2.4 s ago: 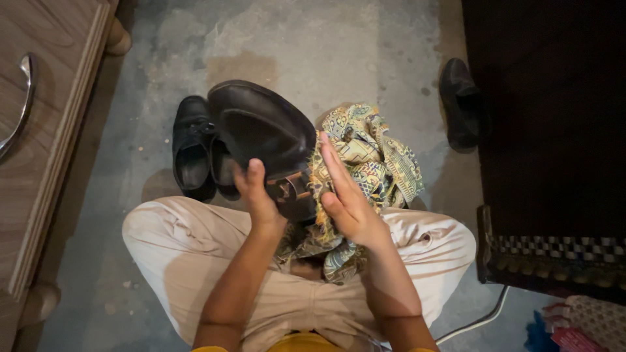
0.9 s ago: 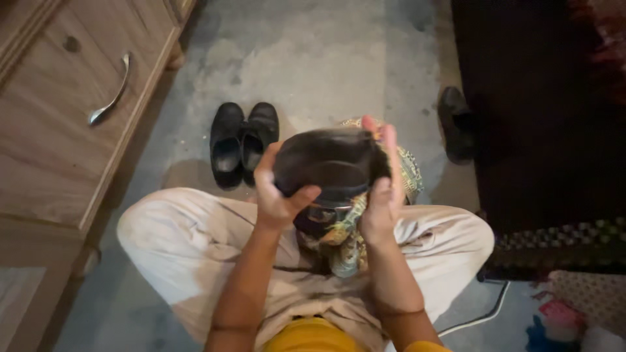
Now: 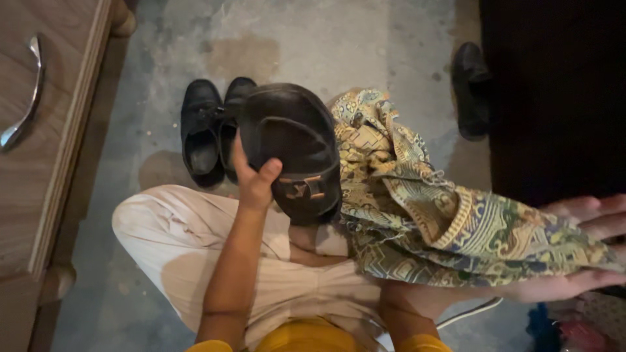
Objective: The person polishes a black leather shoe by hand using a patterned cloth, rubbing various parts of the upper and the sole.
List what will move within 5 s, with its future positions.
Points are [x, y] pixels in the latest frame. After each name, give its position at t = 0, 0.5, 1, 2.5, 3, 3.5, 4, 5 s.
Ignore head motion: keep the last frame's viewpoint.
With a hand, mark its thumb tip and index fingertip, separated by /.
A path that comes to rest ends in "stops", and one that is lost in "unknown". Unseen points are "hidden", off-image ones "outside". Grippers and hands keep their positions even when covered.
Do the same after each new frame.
black leather loafer with metal buckle: [292, 152] [332, 177] [265, 176] [320, 168] [311, 156] [334, 163] [349, 174] [352, 168]
green and yellow patterned cloth: [430, 205] [375, 156] [364, 173] [381, 150] [378, 145] [376, 134] [371, 134] [369, 134]
left hand: [280, 165]/[252, 123] [327, 176]/[313, 133] [235, 158]/[269, 130] [308, 170]/[305, 134] [316, 171]/[288, 133] [333, 184]/[302, 144] [339, 194]/[311, 153] [345, 189]/[324, 152]
right hand: outside [387, 194]/[418, 132] [435, 147]/[435, 130] [377, 160]/[376, 137] [343, 174]/[349, 167] [345, 190]/[349, 187] [388, 202]/[394, 202] [430, 185]/[443, 174]

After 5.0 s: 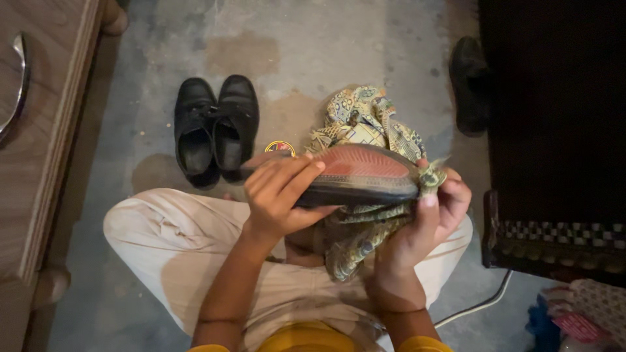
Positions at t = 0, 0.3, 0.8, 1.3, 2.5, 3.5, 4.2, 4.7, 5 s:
black leather loafer with metal buckle: [347, 178] [347, 178] [370, 195] [362, 186] [295, 181] [359, 213] [337, 206] [331, 198] [301, 184]
green and yellow patterned cloth: [364, 142] [360, 140] [371, 144] [370, 142] [372, 155] [375, 154] [372, 151] [375, 143] [378, 152]
left hand: [340, 199]/[318, 163] [341, 199]/[318, 163] [359, 216]/[327, 175] [351, 208]/[322, 166] [296, 195]/[262, 142] [346, 232]/[333, 175] [327, 216]/[311, 168] [319, 205]/[306, 163] [284, 189]/[257, 149]
right hand: [427, 196]/[440, 183] [411, 205]/[427, 197] [398, 221]/[410, 224] [410, 211]/[422, 208] [347, 188]/[351, 187] [427, 218]/[427, 207] [394, 194]/[397, 188] [387, 191]/[391, 186] [356, 176]/[358, 170]

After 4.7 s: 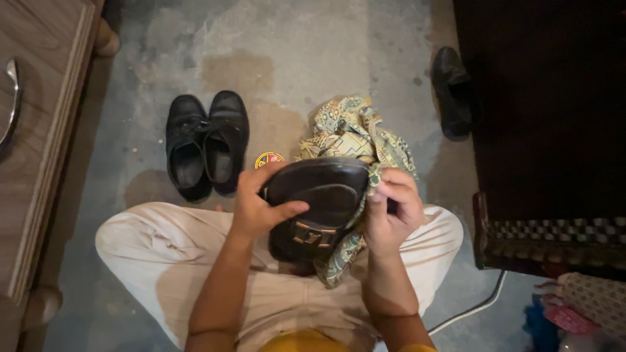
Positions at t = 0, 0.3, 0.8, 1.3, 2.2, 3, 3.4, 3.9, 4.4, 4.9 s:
black leather loafer with metal buckle: [318, 203] [287, 190] [329, 207] [304, 197] [323, 206] [326, 212] [330, 212] [333, 217] [332, 216] [329, 224]
green and yellow patterned cloth: [357, 149] [361, 158] [350, 157] [351, 158] [343, 155] [348, 158] stops
left hand: [306, 210]/[293, 170] [271, 194]/[245, 158] [321, 222]/[306, 179] [310, 207]/[286, 162] [324, 223]/[301, 179] [326, 227]/[306, 184] [331, 228]/[310, 185] [335, 233]/[315, 190] [326, 235]/[312, 193] [319, 230]/[307, 198]
right hand: [370, 194]/[373, 189] [341, 181]/[343, 176] [384, 208]/[392, 200] [374, 274]/[360, 177] [378, 213]/[378, 198] [378, 238]/[378, 218] [364, 250]/[386, 222] [402, 240]/[392, 222] [388, 248]/[386, 230] [384, 254]/[380, 235]

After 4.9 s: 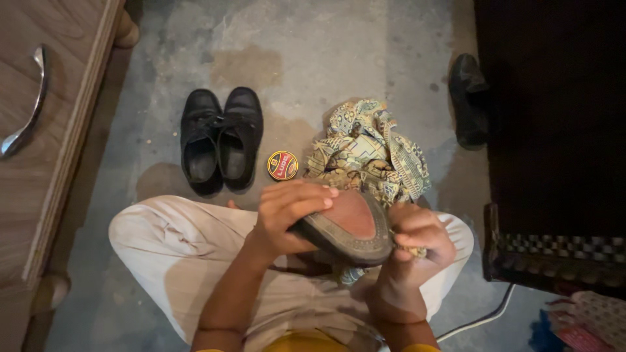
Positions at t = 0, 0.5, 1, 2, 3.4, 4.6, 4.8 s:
black leather loafer with metal buckle: [345, 227] [325, 202] [296, 204] [339, 211] [317, 196] [233, 172] [277, 204]
green and yellow patterned cloth: [367, 164] [375, 179] [378, 167] [378, 163] [380, 160] [352, 174] [361, 169]
left hand: [335, 233]/[324, 200] [332, 216]/[314, 173] [281, 209]/[256, 163] [351, 227]/[333, 180] [340, 205]/[306, 166] [229, 188]/[221, 143] [264, 196]/[257, 148]
right hand: [402, 260]/[398, 241] [389, 251]/[432, 195] [317, 290]/[337, 191] [362, 298]/[400, 213] [380, 326]/[369, 205] [312, 219]/[309, 184] [318, 225]/[322, 190]

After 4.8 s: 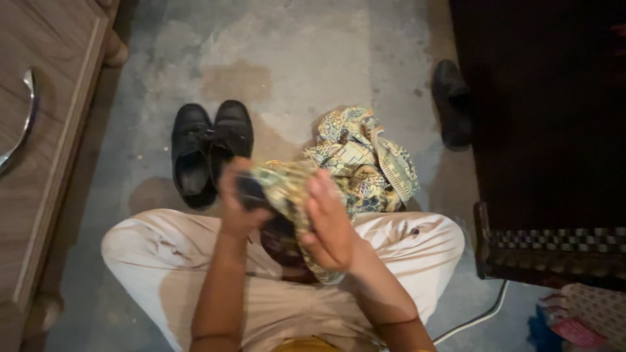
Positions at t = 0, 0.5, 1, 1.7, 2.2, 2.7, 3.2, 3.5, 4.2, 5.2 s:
black leather loafer with metal buckle: [266, 210] [204, 187] [265, 196] [241, 191] [274, 187] [290, 208] [269, 219] [304, 213] [307, 214] [300, 200]
green and yellow patterned cloth: [342, 171] [334, 177] [347, 175] [346, 176] [350, 171] [350, 169] [349, 170] [354, 168] [344, 170] [356, 166]
left hand: [252, 203]/[244, 157] [221, 192]/[195, 155] [279, 204]/[256, 171] [256, 205]/[225, 170] [277, 201]/[248, 164] [302, 223]/[268, 182] [289, 239]/[249, 193] [323, 231]/[288, 187] [332, 222]/[316, 182] [315, 221]/[279, 180]
right hand: [304, 228]/[304, 193] [282, 232]/[278, 198] [308, 217]/[310, 182] [298, 212]/[297, 188] [321, 196]/[324, 161] [327, 221]/[338, 185] [297, 283]/[327, 212] [314, 279]/[340, 187] [328, 294]/[352, 208] [342, 226]/[337, 168]

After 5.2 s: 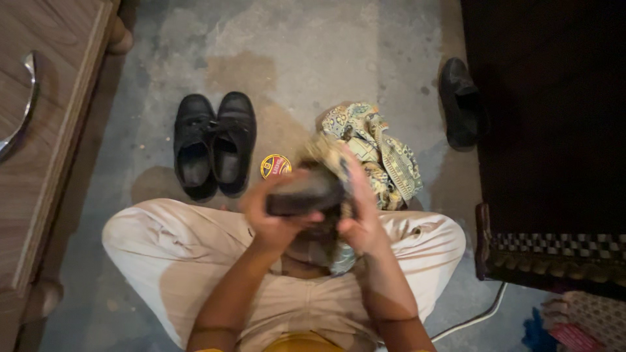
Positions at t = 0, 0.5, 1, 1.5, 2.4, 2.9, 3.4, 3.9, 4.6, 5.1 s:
black leather loafer with metal buckle: [305, 198] [313, 208] [288, 187] [267, 183] [318, 212] [296, 217] [281, 194] [300, 203] [295, 207] [322, 207]
left hand: [320, 219]/[285, 177] [340, 213]/[306, 174] [286, 210]/[244, 169] [268, 209]/[230, 168] [336, 219]/[308, 179] [303, 208]/[277, 167] [291, 216]/[264, 169] [311, 218]/[286, 178] [296, 231]/[269, 182] [343, 223]/[322, 180]
right hand: [346, 225]/[344, 168] [369, 267]/[354, 186] [339, 207]/[326, 164] [320, 187]/[310, 160] [353, 271]/[360, 189] [341, 238]/[340, 205] [328, 212]/[324, 176] [341, 213]/[344, 172] [350, 222]/[346, 174] [356, 224]/[367, 171]

